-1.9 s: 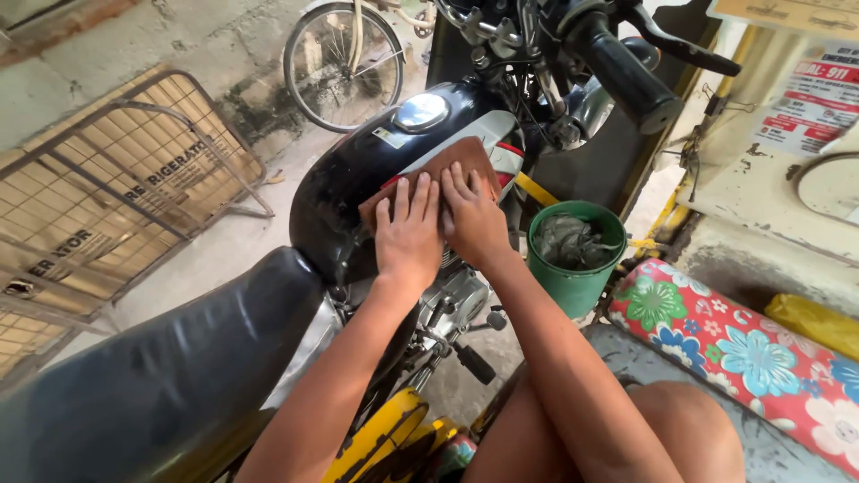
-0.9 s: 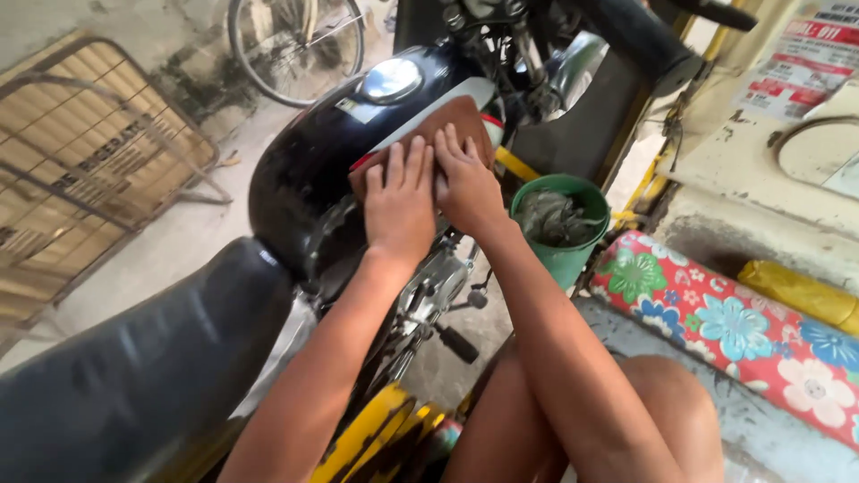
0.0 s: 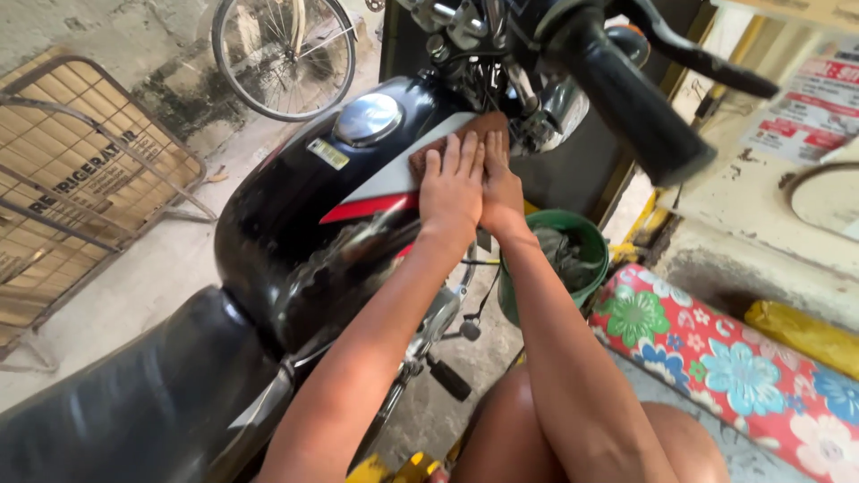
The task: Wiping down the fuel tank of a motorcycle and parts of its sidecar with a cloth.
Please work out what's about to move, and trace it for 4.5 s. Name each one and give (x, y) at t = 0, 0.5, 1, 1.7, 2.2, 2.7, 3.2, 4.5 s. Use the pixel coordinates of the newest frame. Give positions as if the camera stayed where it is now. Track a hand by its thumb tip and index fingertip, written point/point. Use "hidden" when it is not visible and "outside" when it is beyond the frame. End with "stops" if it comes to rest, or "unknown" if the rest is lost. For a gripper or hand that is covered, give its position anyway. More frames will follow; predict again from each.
brown cloth: (464, 136) (406, 168) (467, 136) (351, 183) (428, 123) (329, 177) (307, 166) (343, 174)
left hand: (472, 186)/(478, 143) (401, 233)/(403, 182) (482, 181)/(490, 138) (339, 258)/(328, 203) (429, 183)/(427, 134) (336, 241)/(324, 189) (277, 207)/(263, 167) (324, 227)/(316, 177)
right hand: (469, 168)/(489, 132) (415, 202)/(419, 160) (471, 173)/(498, 131) (348, 238)/(337, 191) (440, 150)/(437, 122) (341, 218)/(336, 175) (277, 183)/(275, 153) (323, 204)/(323, 169)

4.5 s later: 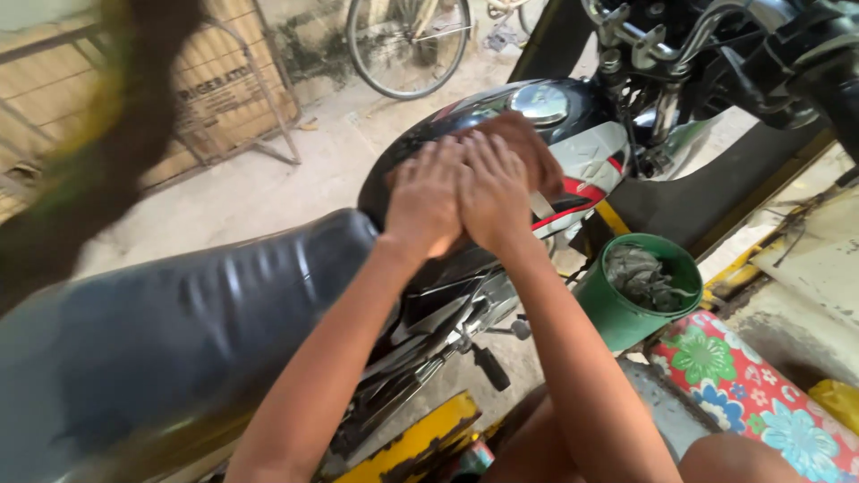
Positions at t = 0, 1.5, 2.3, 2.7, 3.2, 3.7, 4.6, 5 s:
brown cloth: (486, 150) (558, 111) (557, 135) (549, 111) (571, 115) (597, 136) (568, 149) (532, 151)
left hand: (451, 192)/(458, 146) (550, 92)/(548, 88) (535, 150)/(557, 116) (541, 91)/(534, 99) (569, 122)/(577, 100) (613, 173)/(628, 143) (524, 181)/(545, 145) (514, 193)/(526, 151)
right hand: (463, 171)/(469, 140) (554, 82)/(549, 79) (549, 134)/(563, 115) (538, 74)/(532, 83) (580, 110)/(579, 100) (634, 159)/(627, 142) (541, 169)/(556, 140) (530, 184)/(539, 150)

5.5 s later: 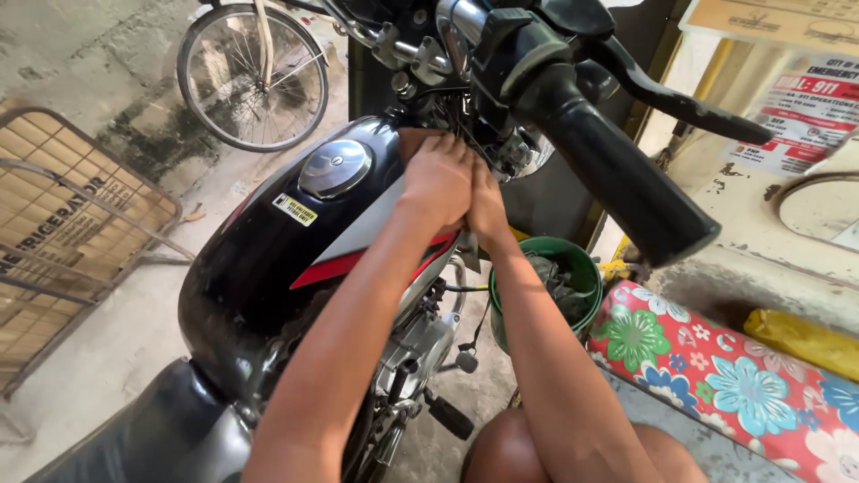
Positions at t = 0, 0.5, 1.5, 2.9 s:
brown cloth: (432, 148) (423, 153) (271, 229) (407, 192)
left hand: (465, 184)/(469, 152) (427, 203)/(427, 153) (232, 219)/(240, 202) (407, 234)/(418, 185)
right hand: (479, 158)/(462, 150) (437, 166)/(432, 136) (232, 208)/(241, 204) (415, 213)/(425, 176)

